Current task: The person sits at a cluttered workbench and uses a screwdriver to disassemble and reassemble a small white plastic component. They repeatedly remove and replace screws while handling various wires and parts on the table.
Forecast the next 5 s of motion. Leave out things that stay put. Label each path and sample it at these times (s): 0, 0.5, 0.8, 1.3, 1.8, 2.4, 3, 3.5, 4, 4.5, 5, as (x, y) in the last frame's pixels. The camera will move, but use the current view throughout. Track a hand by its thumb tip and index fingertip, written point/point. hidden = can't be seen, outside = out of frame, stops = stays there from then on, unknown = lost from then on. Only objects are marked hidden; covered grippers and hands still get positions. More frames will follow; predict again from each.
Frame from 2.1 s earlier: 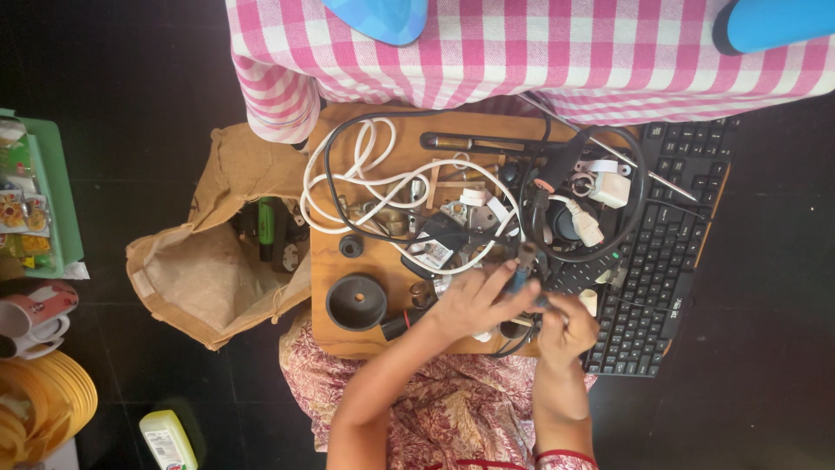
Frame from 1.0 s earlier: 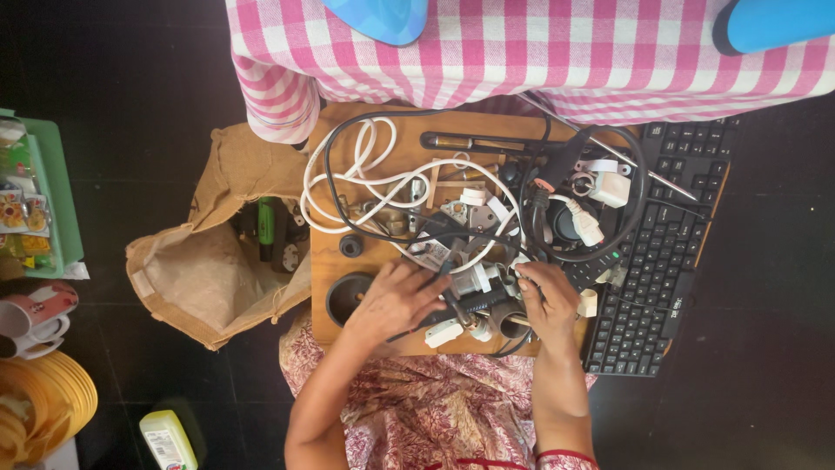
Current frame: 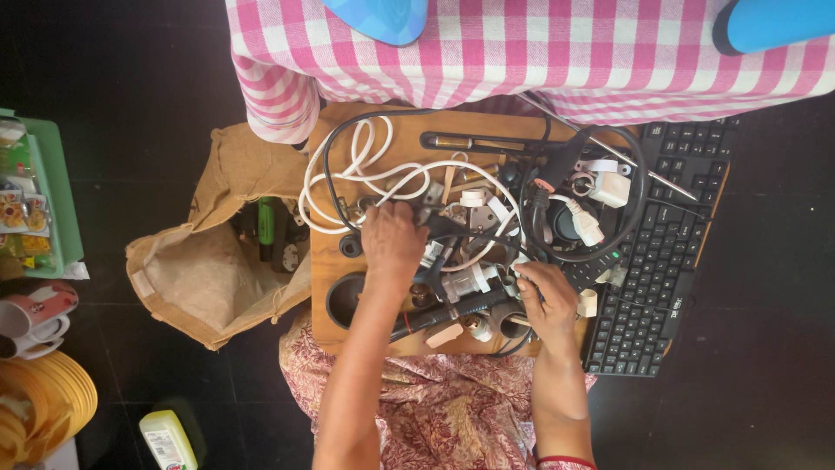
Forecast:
blue Y-shaped socket wrench: (432, 275) (432, 275) (431, 275) (442, 291) (449, 324) (445, 320) (452, 323) (492, 366) (516, 360) (516, 317) (495, 259)
silver metal cylindrical fitting: hidden (476, 329) (510, 327) (531, 366) (515, 324) (562, 320) (544, 324) hidden hidden hidden (510, 282)
left hand: (420, 229)/(406, 215) (450, 335)/(455, 324) (442, 278)/(425, 262) (453, 291)/(435, 281) (455, 326)/(439, 315) (445, 320)/(437, 312) (462, 324)/(441, 308) (489, 352)/(469, 350) (507, 347)/(499, 336) (508, 316)/(494, 307) (507, 251)/(487, 247)
right hand: (518, 279)/(522, 267) (471, 340)/(484, 309) (509, 342)/(507, 314) (534, 340)/(531, 340) (524, 324)/(528, 313) (572, 331)/(557, 298) (544, 337)/(568, 308) (489, 364)/(492, 352) (502, 353)/(500, 347) (495, 322)/(501, 311) (497, 287)/(512, 278)

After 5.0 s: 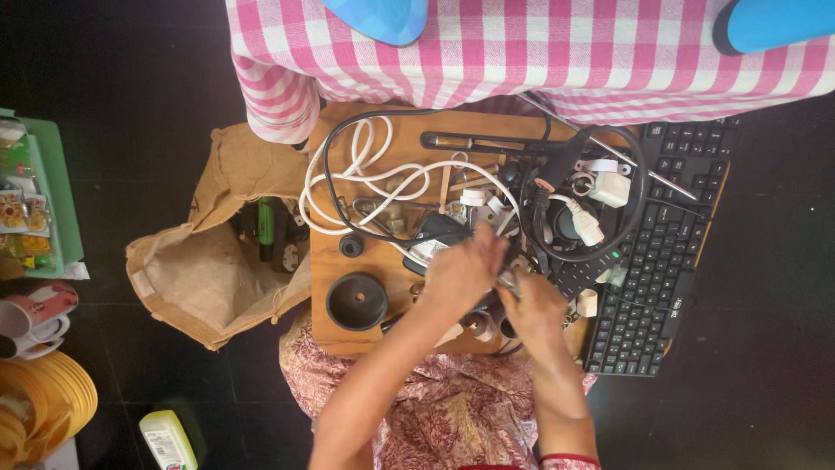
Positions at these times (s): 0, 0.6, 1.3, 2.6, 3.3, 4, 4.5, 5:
blue Y-shaped socket wrench: (496, 258) (521, 289) (440, 250) (444, 228) (455, 246) (449, 234) (456, 242) (465, 249)
silver metal cylindrical fitting: (510, 282) (550, 283) (624, 285) (502, 236) (491, 255) (485, 248) (491, 256) (510, 272)
round black cup: (356, 302) (356, 302) (356, 302) (345, 296) (337, 285) stops
left hand: (508, 251)/(488, 247) (526, 286)/(514, 272) (453, 243)/(448, 238) (447, 223)/(446, 220) (464, 246)/(460, 240) (463, 236)/(462, 235) (468, 247)/(465, 243) (479, 265)/(477, 255)
right hand: (498, 287)/(513, 278) (520, 313)/(508, 304) (607, 308)/(604, 295) (513, 244)/(505, 227) (487, 268)/(501, 243) (494, 263)/(498, 240) (491, 280)/(505, 244) (502, 281)/(520, 256)

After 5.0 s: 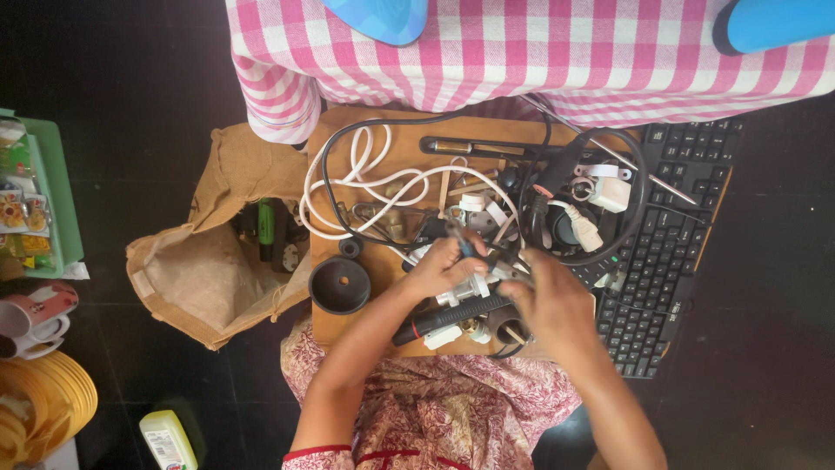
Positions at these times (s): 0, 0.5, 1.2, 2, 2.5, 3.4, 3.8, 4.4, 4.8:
blue Y-shaped socket wrench: (467, 249) (466, 246) (470, 240) (480, 253) (487, 288) (493, 304) (513, 310) (465, 256) (470, 256)
silver metal cylindrical fitting: (511, 273) (514, 267) (526, 264) (530, 292) (511, 288) hidden hidden (525, 279) (528, 282)
left hand: (481, 266)/(478, 256) (476, 265)/(480, 252) (480, 253)/(483, 243) (488, 269)/(493, 256) (495, 292)/(492, 278) (491, 308)/(490, 290) (506, 323)/(501, 313) (489, 274)/(481, 260) (487, 269)/(481, 257)
right hand: (503, 283)/(521, 257) (514, 289)/(533, 271) (537, 266)/(546, 251) (534, 300)/(541, 286) (509, 288)/(522, 275) (493, 304)/(512, 293) (504, 311)/(510, 297) (521, 314)/(553, 267) (530, 293)/(541, 284)

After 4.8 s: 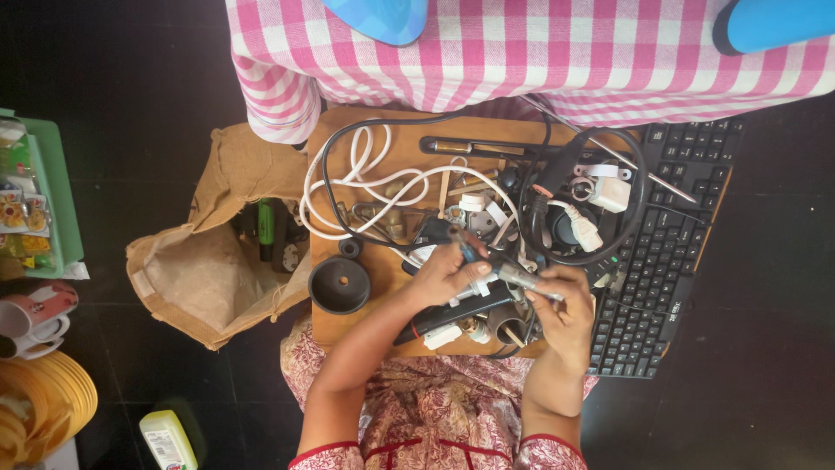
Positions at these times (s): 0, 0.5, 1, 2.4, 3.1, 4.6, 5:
blue Y-shaped socket wrench: (471, 255) (466, 256) (463, 255) (506, 330) (544, 351) (502, 309) (484, 308)
silver metal cylindrical fitting: (528, 281) (538, 291) (537, 291) hidden hidden (549, 321) (537, 321)
left hand: (487, 268)/(482, 256) (484, 270)/(479, 260) (479, 267)/(476, 260) (520, 335)/(501, 317) (540, 349)/(524, 344) (517, 314)/(499, 302) (503, 313)/(491, 302)
right hand: (531, 292)/(542, 283) (547, 303)/(555, 284) (564, 302)/(568, 297) (515, 322)/(531, 313) (525, 339)/(530, 345) (548, 334)/(560, 300) (541, 335)/(555, 306)

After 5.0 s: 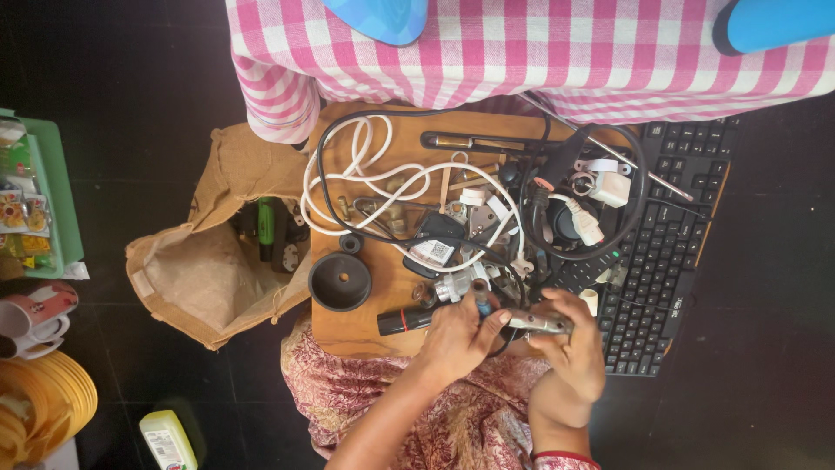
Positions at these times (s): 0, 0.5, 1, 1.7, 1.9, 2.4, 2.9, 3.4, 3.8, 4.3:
blue Y-shaped socket wrench: (485, 308) (465, 273) (466, 251) (479, 249) (490, 248) (471, 243) (467, 243) (464, 244) (463, 248) (533, 315)
silver metal cylindrical fitting: (538, 321) (514, 297) (514, 273) (528, 269) (540, 275) (521, 271) (523, 268) (517, 264) (521, 268) (529, 336)
left hand: (505, 313)/(492, 302) (486, 283)/(476, 277) (485, 260)/(475, 248) (496, 259)/(485, 250) (509, 261)/(498, 252) (483, 258)/(479, 245) (481, 258)/(479, 247) (478, 255)/(477, 247) (479, 261)/(478, 252) (526, 313)/(519, 302)
right hand: (542, 335)/(556, 306) (532, 311)/(546, 292) (522, 284)/(532, 265) (535, 277)/(542, 261) (547, 285)/(553, 267) (525, 284)/(530, 262) (526, 274)/(533, 264) (530, 282)/(535, 271) (523, 286)/(529, 273) (530, 305)/(537, 287)

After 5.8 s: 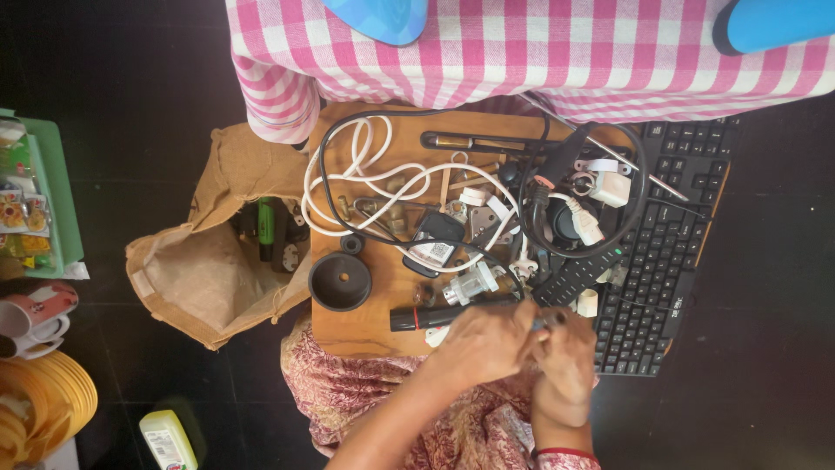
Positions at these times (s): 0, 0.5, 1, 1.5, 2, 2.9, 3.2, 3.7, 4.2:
blue Y-shaped socket wrench: (536, 324) (529, 313) (517, 304) (479, 271) (461, 250) (457, 252) (458, 254) (456, 253) (478, 303)
silver metal cylindrical fitting: hidden hidden (549, 317) (527, 297) (513, 281) (514, 282) (514, 283) (502, 280) (516, 308)
left hand: (539, 334)/(526, 320) (536, 324)/(521, 304) (531, 316)/(516, 300) (493, 285)/(488, 273) (475, 264)/(472, 257) (471, 266)/(471, 260) (470, 266)/(469, 261) (469, 267)/(469, 262) (488, 312)/(494, 300)
right hand: (535, 318)/(540, 315) (529, 324)/(540, 309) (543, 317)/(552, 303) (516, 303)/(538, 288) (521, 281)/(531, 265) (509, 294)/(533, 269) (515, 291)/(530, 267) (504, 294)/(523, 277) (510, 318)/(516, 291)

